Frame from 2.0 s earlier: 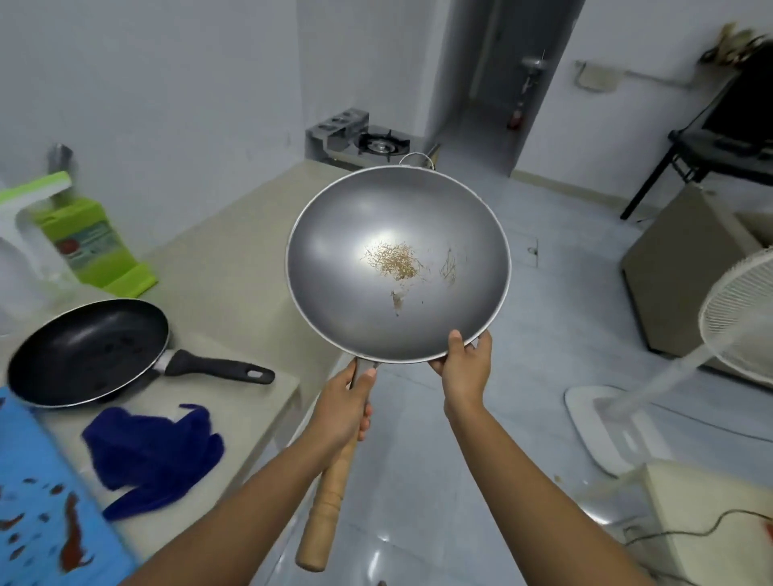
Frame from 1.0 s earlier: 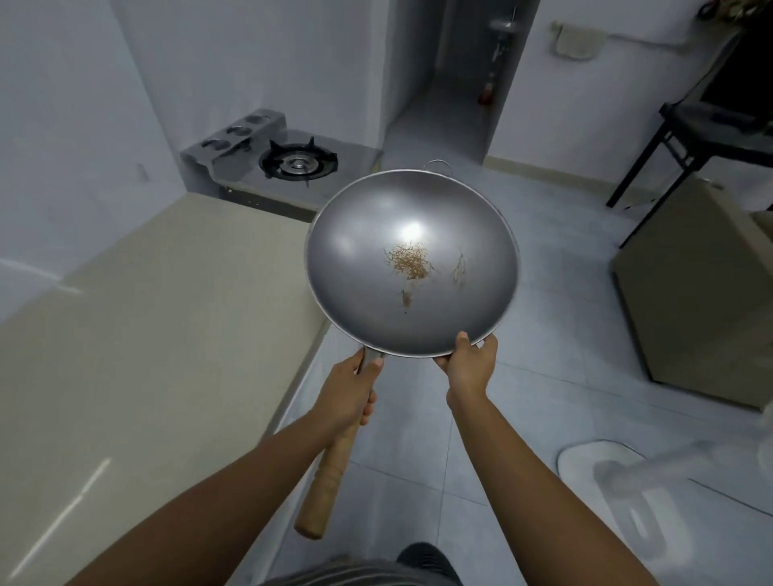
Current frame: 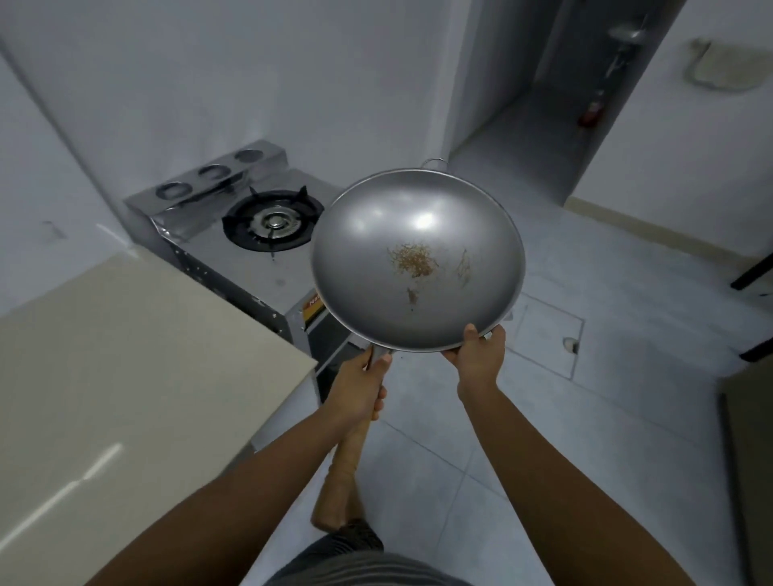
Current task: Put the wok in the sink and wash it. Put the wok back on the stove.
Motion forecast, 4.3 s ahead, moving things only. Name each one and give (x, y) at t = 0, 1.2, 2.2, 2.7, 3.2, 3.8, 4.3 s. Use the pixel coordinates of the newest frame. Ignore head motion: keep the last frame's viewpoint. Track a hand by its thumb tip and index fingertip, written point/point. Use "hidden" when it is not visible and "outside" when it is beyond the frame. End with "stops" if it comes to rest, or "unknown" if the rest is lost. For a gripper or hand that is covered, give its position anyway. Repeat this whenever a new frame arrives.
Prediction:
steel wok with wooden handle: (417, 262) (274, 198) (241, 220) (245, 218) (248, 216) (257, 205) (257, 205)
left hand: (386, 353)/(391, 366) (331, 209)/(334, 216) (320, 212)/(323, 218) (323, 210)/(328, 219) (322, 216)/(329, 227) (246, 297)/(210, 308) (118, 533)/(53, 573)
right hand: (468, 329)/(480, 319) (352, 183)/(351, 179) (327, 192)/(329, 174) (332, 188)/(332, 166) (321, 190)/(327, 171) (244, 271)/(224, 259) (129, 486)/(98, 473)

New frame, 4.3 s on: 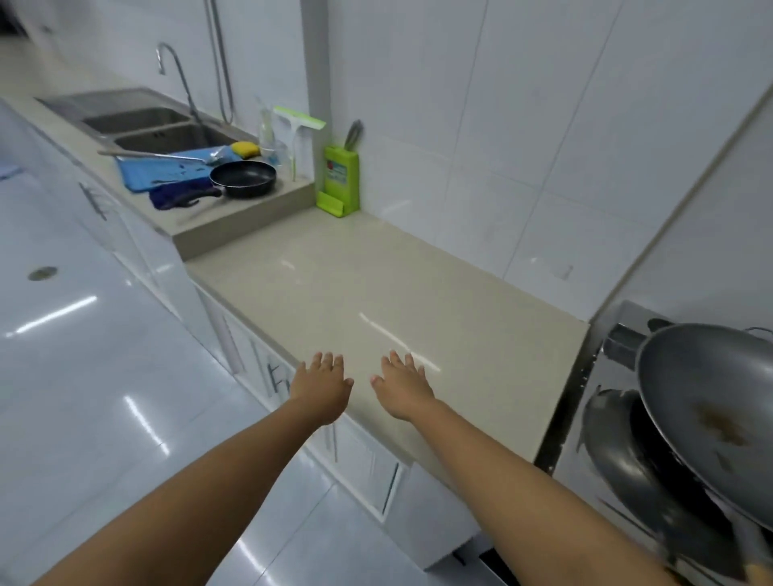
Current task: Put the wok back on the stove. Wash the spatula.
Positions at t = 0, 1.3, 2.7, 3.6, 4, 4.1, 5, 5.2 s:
metal spatula with wooden handle: (163, 156) (163, 156) (162, 154) (122, 134) (109, 134) (115, 134) (139, 111) (140, 111)
left hand: (348, 374)/(336, 350) (77, 258)/(65, 251) (148, 150)/(154, 144) (105, 119)/(106, 126) (93, 117)/(95, 124) (101, 116)/(101, 124) (138, 105)/(137, 113) (139, 105)/(138, 113)
right hand: (374, 373)/(386, 354) (114, 246)/(125, 240) (207, 146)/(221, 146) (169, 136)/(182, 137) (157, 140)/(164, 144) (161, 140)/(169, 144) (170, 104)/(181, 94) (171, 109)/(181, 93)

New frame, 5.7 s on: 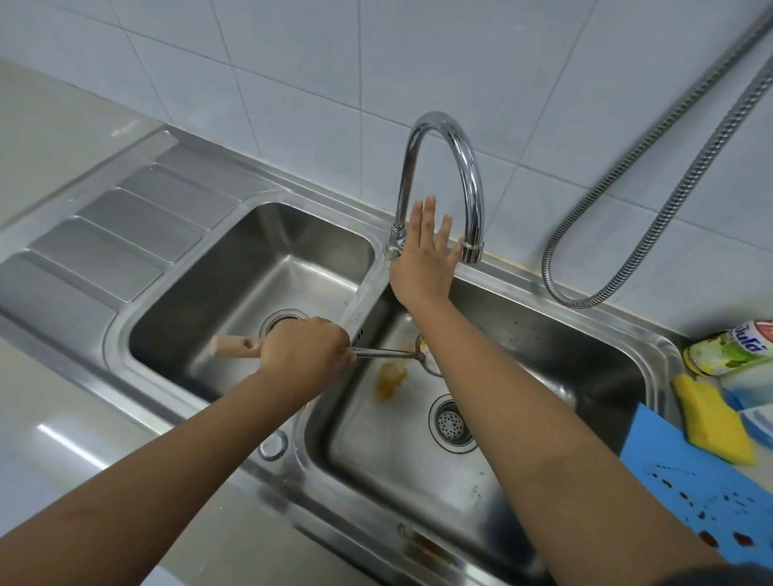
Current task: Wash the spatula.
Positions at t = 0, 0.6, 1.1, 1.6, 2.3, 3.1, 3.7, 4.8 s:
metal spatula with wooden handle: (354, 352) (401, 375) (464, 392) (466, 384) (373, 403) (331, 398) (320, 400) (319, 405)
yellow sponge: (714, 419) (714, 419) (707, 406) (657, 380) (459, 383) (432, 399) (413, 415) (409, 385)
left hand: (351, 339)/(339, 345) (405, 363)/(389, 365) (471, 384)/(452, 381) (473, 377)/(461, 372) (374, 396)/(362, 399) (330, 396)/(321, 404) (316, 399)/(328, 379) (318, 406)/(333, 382)
right hand: (406, 260)/(426, 203) (529, 336)/(554, 311) (703, 427)/(749, 424) (647, 388)/(694, 380) (453, 407)/(452, 369) (429, 417)/(429, 389) (409, 430)/(403, 407) (407, 398)/(399, 382)

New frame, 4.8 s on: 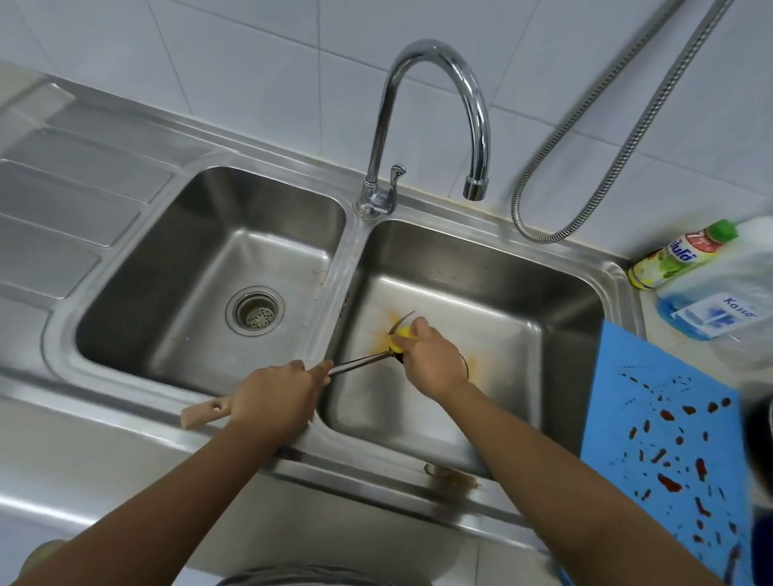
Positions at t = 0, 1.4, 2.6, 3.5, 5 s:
metal spatula with wooden handle: (325, 372) (327, 373) (328, 376) (327, 381) (293, 369)
yellow sponge: (402, 340) (430, 324) (428, 336) (409, 347) (400, 343)
left hand: (325, 372)/(333, 347) (328, 374)/(333, 352) (328, 376)/(329, 359) (325, 379)/(327, 365) (295, 359)/(282, 376)
right hand: (403, 352)/(392, 338) (421, 334)/(416, 317) (422, 342)/(422, 337) (412, 359)/(397, 351) (399, 355)/(392, 327)

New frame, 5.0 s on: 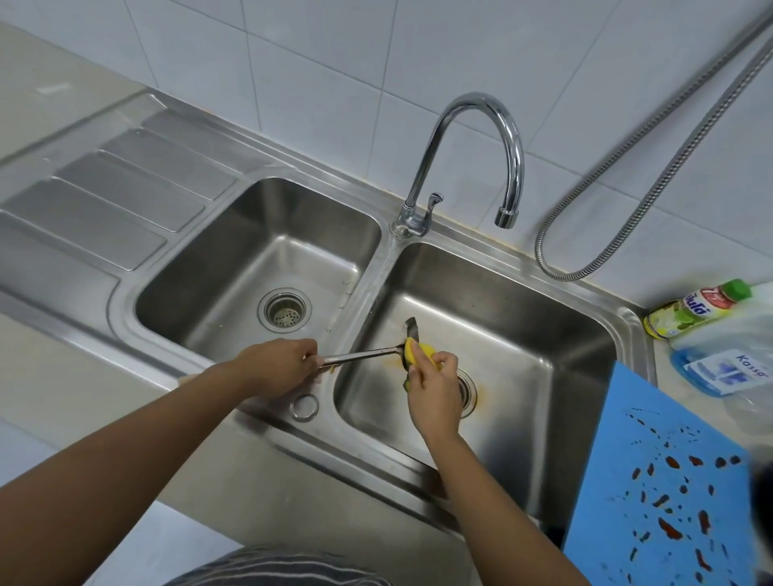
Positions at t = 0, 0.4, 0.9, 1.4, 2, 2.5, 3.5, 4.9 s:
metal spatula with wooden handle: (319, 361) (319, 362) (319, 367) (316, 366) (318, 372) (318, 371) (338, 367) (471, 342)
yellow sponge: (418, 354) (413, 362) (417, 342) (412, 338) (424, 373) (425, 373) (446, 365) (659, 342)
left hand: (321, 352)/(308, 367) (339, 354)/(300, 377) (341, 357)/(304, 385) (340, 360)/(299, 386) (344, 363)/(305, 392) (344, 363)/(305, 390) (361, 358)/(321, 389) (485, 336)/(442, 355)
right hand: (415, 366)/(412, 339) (415, 375)/(405, 357) (415, 356)/(411, 334) (410, 329)/(401, 328) (427, 369)/(421, 360) (431, 370)/(432, 353) (452, 367)/(457, 344) (638, 353)/(652, 342)

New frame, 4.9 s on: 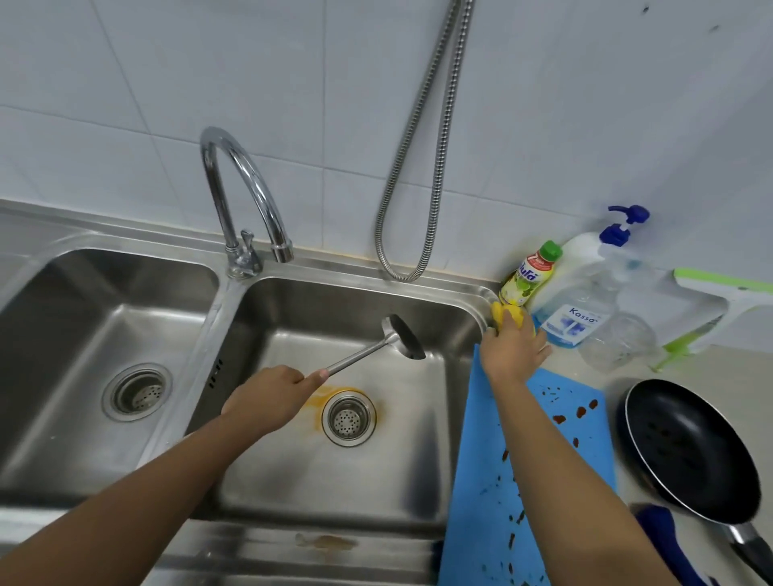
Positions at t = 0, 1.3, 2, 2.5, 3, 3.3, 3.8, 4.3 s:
metal spatula with wooden handle: (316, 377) (188, 429) (197, 415) (220, 395) (203, 400) (235, 358) (187, 386) (184, 398)
chrome faucet lever: (249, 245) (234, 261) stops
left hand: (327, 367)/(289, 401) (202, 412)/(160, 462) (213, 398)/(173, 446) (230, 385)/(189, 423) (211, 389)/(161, 430) (256, 348)/(210, 376) (196, 364)/(156, 411) (189, 390)/(139, 404)
right hand: (493, 331)/(504, 316) (239, 280)/(238, 239) (288, 329)/(299, 308) (296, 332)/(315, 334) (327, 349)/(319, 351) (357, 342)/(345, 345) (332, 358)/(326, 353) (332, 357)/(321, 367)

